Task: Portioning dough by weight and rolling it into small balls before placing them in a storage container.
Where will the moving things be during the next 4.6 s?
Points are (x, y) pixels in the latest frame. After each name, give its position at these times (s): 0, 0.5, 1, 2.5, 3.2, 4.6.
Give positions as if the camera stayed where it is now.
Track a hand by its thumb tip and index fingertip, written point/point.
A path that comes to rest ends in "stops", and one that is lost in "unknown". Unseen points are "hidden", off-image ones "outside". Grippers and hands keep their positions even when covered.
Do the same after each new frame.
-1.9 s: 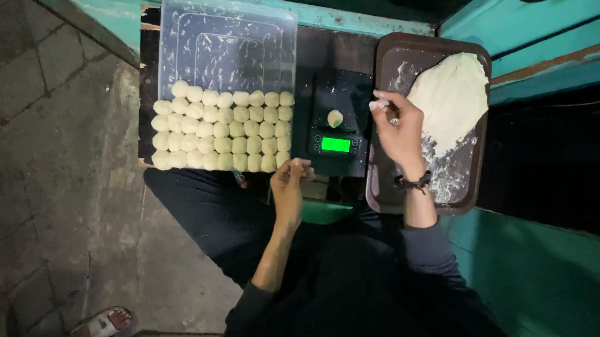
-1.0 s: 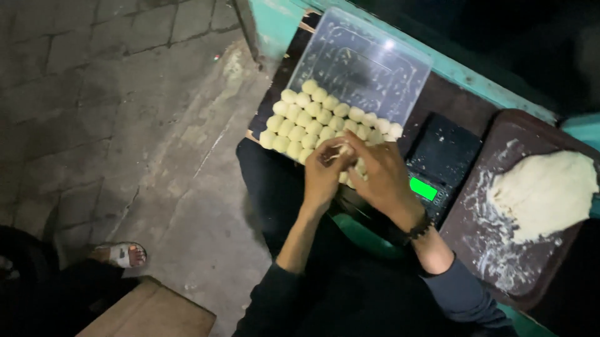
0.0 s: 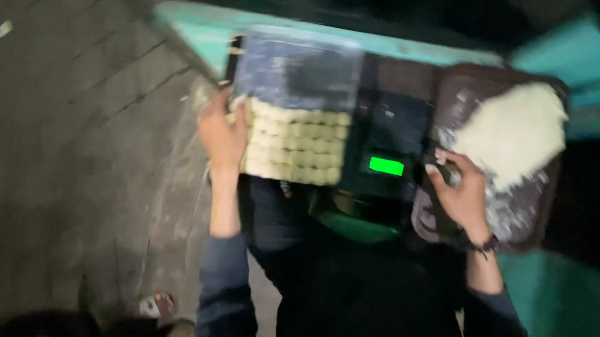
small round dough ball: (255, 122) (240, 107) stops
ragged dough portion: hidden hidden hidden (418, 159) (401, 111) (405, 124)
left hand: (240, 101)/(230, 90) (432, 250)/(432, 239) (431, 241)/(430, 234) (423, 168)/(420, 157) (404, 128)/(412, 118) (359, 182)/(359, 181)
right hand: (428, 168)/(438, 152) (472, 167)/(485, 142) (451, 168)/(456, 164) (447, 167)/(477, 138) (517, 187)/(527, 172) (486, 152)/(487, 144)

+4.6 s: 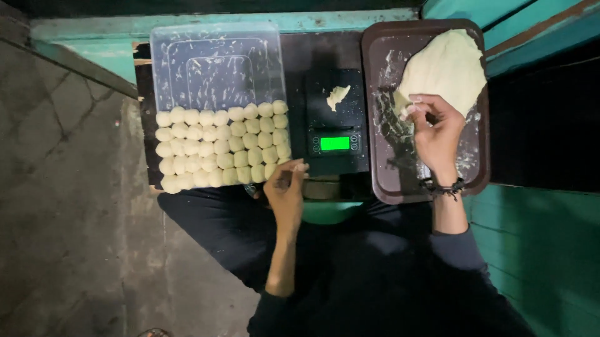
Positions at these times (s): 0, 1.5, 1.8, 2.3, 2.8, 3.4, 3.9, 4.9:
small pinch of dough: hidden (429, 136) (409, 137) (370, 133) hidden hidden hidden hidden
left hand: (302, 165)/(302, 164) (418, 171)/(402, 148) (407, 146)/(406, 138) (380, 146)/(370, 132) (330, 97)/(337, 90) (350, 122)/(351, 118) (403, 163)/(394, 139) (380, 146)/(368, 139)
right hand: (413, 105)/(411, 97) (444, 148)/(438, 132) (445, 146)/(414, 133) (409, 133)/(401, 114) (403, 127)/(389, 120) (405, 131)/(411, 119) (437, 140)/(412, 134) (441, 136)/(403, 125)

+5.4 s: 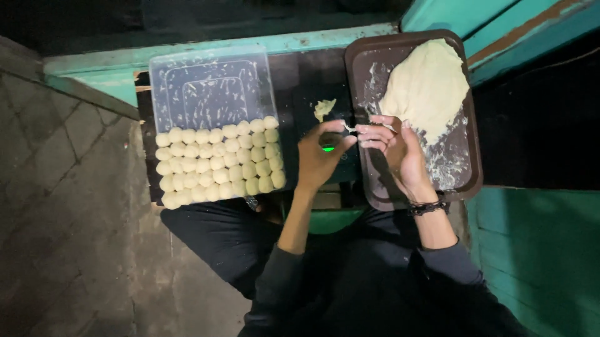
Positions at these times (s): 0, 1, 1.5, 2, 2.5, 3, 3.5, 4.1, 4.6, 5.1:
left hand: (358, 139)/(346, 126) (340, 114)/(320, 103) (327, 117)/(324, 112) (319, 112)/(318, 109) (322, 102)/(315, 106) (304, 78)/(307, 75) (309, 142)/(312, 145) (325, 171)/(329, 169) (322, 175)/(325, 172) (382, 151)/(369, 134)
right hand: (409, 122)/(374, 116) (470, 122)/(441, 121) (460, 127)/(438, 124) (455, 123)/(440, 121) (440, 124)/(429, 121) (429, 127)/(429, 118) (397, 123)/(401, 121) (400, 121)/(410, 105) (420, 104)/(415, 95) (377, 152)/(376, 121)

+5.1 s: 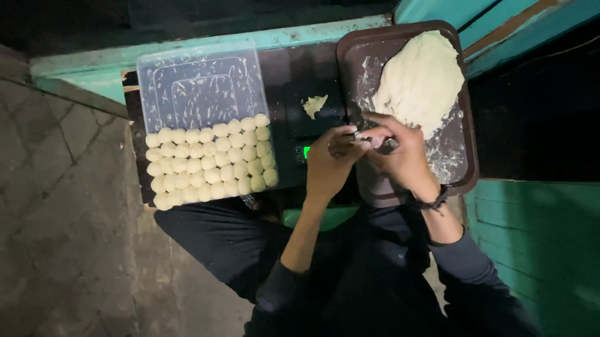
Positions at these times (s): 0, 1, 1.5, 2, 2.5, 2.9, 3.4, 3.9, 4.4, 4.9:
left hand: (368, 147)/(355, 130) (310, 113)/(316, 107) (313, 104)/(318, 89) (301, 142)/(304, 139) (341, 164)/(340, 157) (313, 159)/(316, 155) (337, 137)/(325, 125) (318, 124)/(314, 124) (313, 107)/(310, 98) (298, 93)/(299, 90)
right hand: (364, 148)/(361, 117) (380, 128)/(381, 122) (386, 127)/(386, 123) (410, 120)/(407, 119) (383, 115)/(387, 99) (396, 112)/(394, 108) (333, 156)/(328, 116) (347, 141)/(342, 103) (389, 135)/(392, 117) (416, 124)/(413, 118)

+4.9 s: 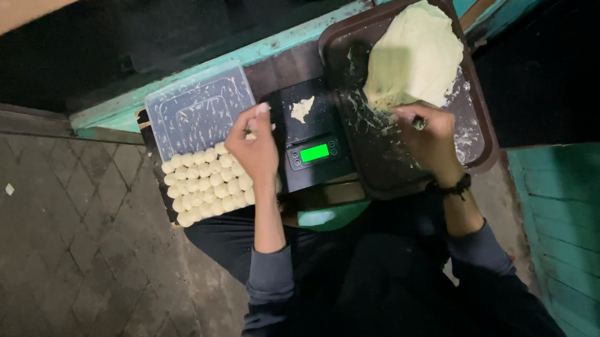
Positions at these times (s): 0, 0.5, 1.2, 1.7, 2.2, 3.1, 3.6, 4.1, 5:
left hand: (267, 110)/(267, 106) (314, 180)/(313, 176) (287, 180)/(283, 174) (324, 152)/(305, 133) (322, 133)/(322, 129) (325, 121)/(308, 106) (301, 107)/(294, 107) (279, 94)/(279, 96) (267, 150)/(262, 147)
right hand: (398, 115)/(393, 110) (381, 123)/(392, 102) (388, 84)/(384, 77) (343, 141)/(327, 103) (360, 128)/(348, 96) (380, 130)/(370, 114) (380, 124)/(369, 115) (384, 118)/(377, 110) (383, 109)/(386, 90)

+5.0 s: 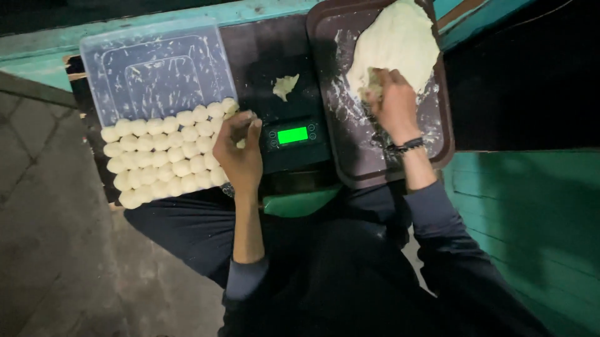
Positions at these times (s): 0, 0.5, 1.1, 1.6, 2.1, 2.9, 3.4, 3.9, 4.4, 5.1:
left hand: (257, 121)/(252, 116) (241, 137)/(240, 132) (337, 114)/(325, 107) (312, 105)/(314, 102) (299, 94)/(283, 78) (276, 84)/(280, 80) (272, 90)/(275, 85) (243, 116)/(257, 96) (281, 87)/(281, 91) (270, 83)/(273, 88)
right hand: (370, 96)/(376, 76) (372, 80)/(368, 76) (342, 131)/(345, 81) (351, 121)/(351, 92) (366, 117)/(371, 116) (374, 82)/(380, 73) (347, 90)/(338, 72) (301, 97)/(294, 74) (295, 86)/(295, 72) (309, 72)/(306, 70)

